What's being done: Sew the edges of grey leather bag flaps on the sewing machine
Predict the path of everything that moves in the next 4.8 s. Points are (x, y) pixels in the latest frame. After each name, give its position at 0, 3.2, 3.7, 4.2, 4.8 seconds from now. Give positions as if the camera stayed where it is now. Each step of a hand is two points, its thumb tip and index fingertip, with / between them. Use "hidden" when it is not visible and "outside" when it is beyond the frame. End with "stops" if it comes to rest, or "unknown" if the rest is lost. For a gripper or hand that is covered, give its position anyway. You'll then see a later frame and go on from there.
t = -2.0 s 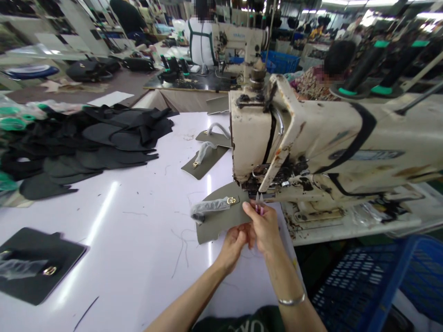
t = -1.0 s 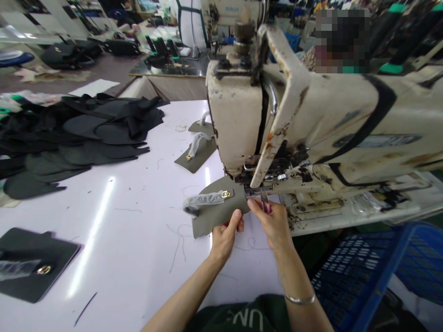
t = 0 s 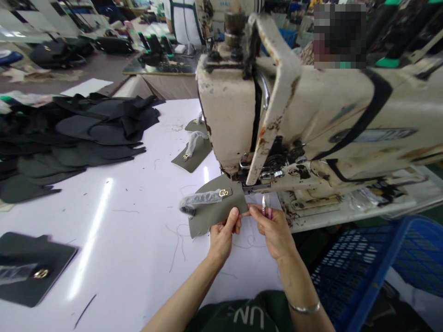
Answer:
grey leather bag flap with wrapped handle: (217, 205) (204, 192) (197, 192) (185, 204) (209, 232)
pink-handled thread snips: (266, 207) (252, 196) (249, 196) (242, 195) (248, 196)
left hand: (235, 211)/(237, 225) (223, 171)/(218, 167) unknown
right hand: (250, 208)/(245, 210) (238, 185)/(236, 200) (236, 185)/(231, 195) (230, 184)/(229, 201) (235, 187)/(233, 201)

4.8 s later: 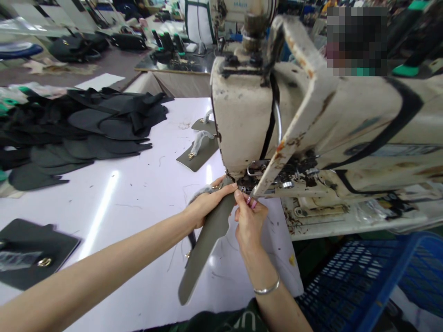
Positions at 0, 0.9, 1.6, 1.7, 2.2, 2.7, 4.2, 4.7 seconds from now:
grey leather bag flap with wrapped handle: (210, 235) (244, 225) (242, 223) (242, 221) (245, 225) (240, 227) (241, 226) (243, 217)
pink-handled thread snips: (251, 201) (262, 197) (262, 200) (261, 201) (261, 202) (259, 204) (271, 209) (270, 202)
left hand: (236, 188)/(234, 186) (235, 182)/(226, 173) (197, 223)/(203, 214) (208, 211)/(219, 208) (216, 208)/(233, 202) (237, 208)/(236, 208) (235, 193)/(239, 194) unknown
right hand: (238, 190)/(236, 205) (242, 196)/(245, 198) (242, 198)/(242, 204) (242, 198)/(241, 204) (244, 196)/(242, 204) (242, 202)/(244, 211) (250, 207)/(252, 218) (249, 198)/(254, 209)

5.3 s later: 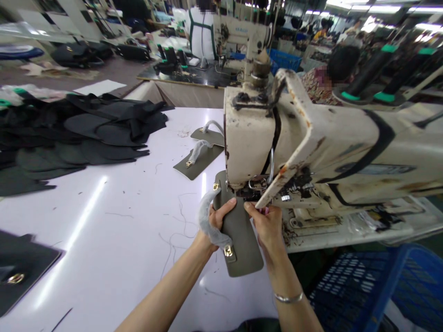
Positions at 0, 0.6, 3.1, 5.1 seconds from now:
grey leather bag flap with wrapped handle: (237, 224) (237, 221) (217, 206) (227, 203)
pink-handled thread snips: (264, 210) hidden (249, 210) (255, 209)
left hand: (236, 199)/(233, 194) (239, 196)/(235, 191) (233, 186)/(231, 187) (232, 194)/(230, 188)
right hand: (246, 204)/(245, 208) (246, 199)/(247, 209) (237, 201)/(234, 216) (239, 202)/(238, 201)

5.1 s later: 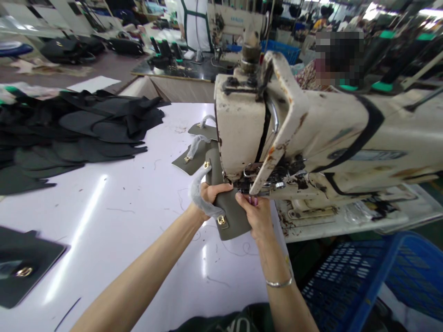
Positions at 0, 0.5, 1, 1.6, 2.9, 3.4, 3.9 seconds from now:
grey leather bag flap with wrapped handle: (226, 196) (225, 199) (228, 203) (227, 201) (229, 206) (234, 202) (236, 204)
pink-handled thread snips: (253, 200) (265, 223) (267, 228) (264, 227) (267, 236) (261, 239) (261, 240)
left hand: (230, 187)/(228, 181) (232, 187)/(231, 184) (230, 188)/(227, 186) (232, 188)/(229, 183) (214, 204)/(215, 198) (234, 239)/(237, 225) (232, 241)/(239, 227)
right hand: (237, 194)/(236, 194) (243, 224)/(241, 219) (244, 228)/(241, 223) (250, 219)/(258, 244) (248, 234)/(245, 227) (242, 237)/(242, 230) (248, 234)/(246, 244)

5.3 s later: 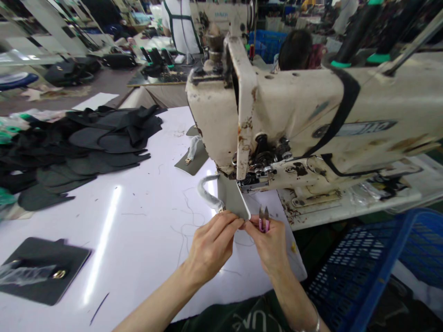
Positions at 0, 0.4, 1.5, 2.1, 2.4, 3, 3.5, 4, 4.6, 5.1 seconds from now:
pink-handled thread snips: (264, 219) (265, 219) (264, 218) (265, 218) (270, 216) (275, 214) (285, 199) (285, 185) (284, 184) (281, 193)
left hand: (231, 227)/(245, 222) (231, 230)/(247, 222) (230, 231)/(246, 223) (222, 227)/(224, 224) (221, 188)/(232, 192) (230, 181)/(227, 179) (233, 185)/(223, 182) (237, 188)/(226, 185) (237, 186)/(224, 183) (235, 183)/(224, 180)
right hand: (244, 223)/(244, 231) (246, 223)/(251, 236) (245, 220)/(251, 235) (246, 213)/(245, 227) (249, 211)/(248, 230) (253, 211)/(254, 228) (263, 201)/(270, 217) (270, 196)/(280, 205) (267, 193)/(276, 204) (263, 196)/(272, 211)

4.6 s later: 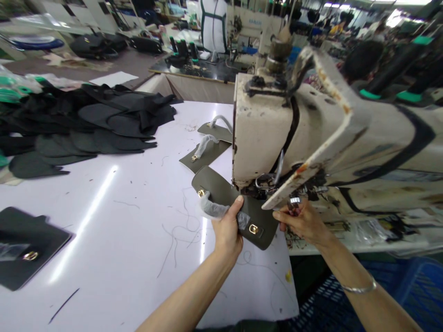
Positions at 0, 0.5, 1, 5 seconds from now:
grey leather bag flap with wrapped handle: (235, 206) (232, 201) (231, 194) (216, 176)
pink-handled thread snips: (294, 207) (289, 216) (282, 225) (248, 209)
right hand: (274, 214)/(282, 227) (270, 216)/(276, 234) (263, 221)/(264, 240) (239, 195)/(234, 210)

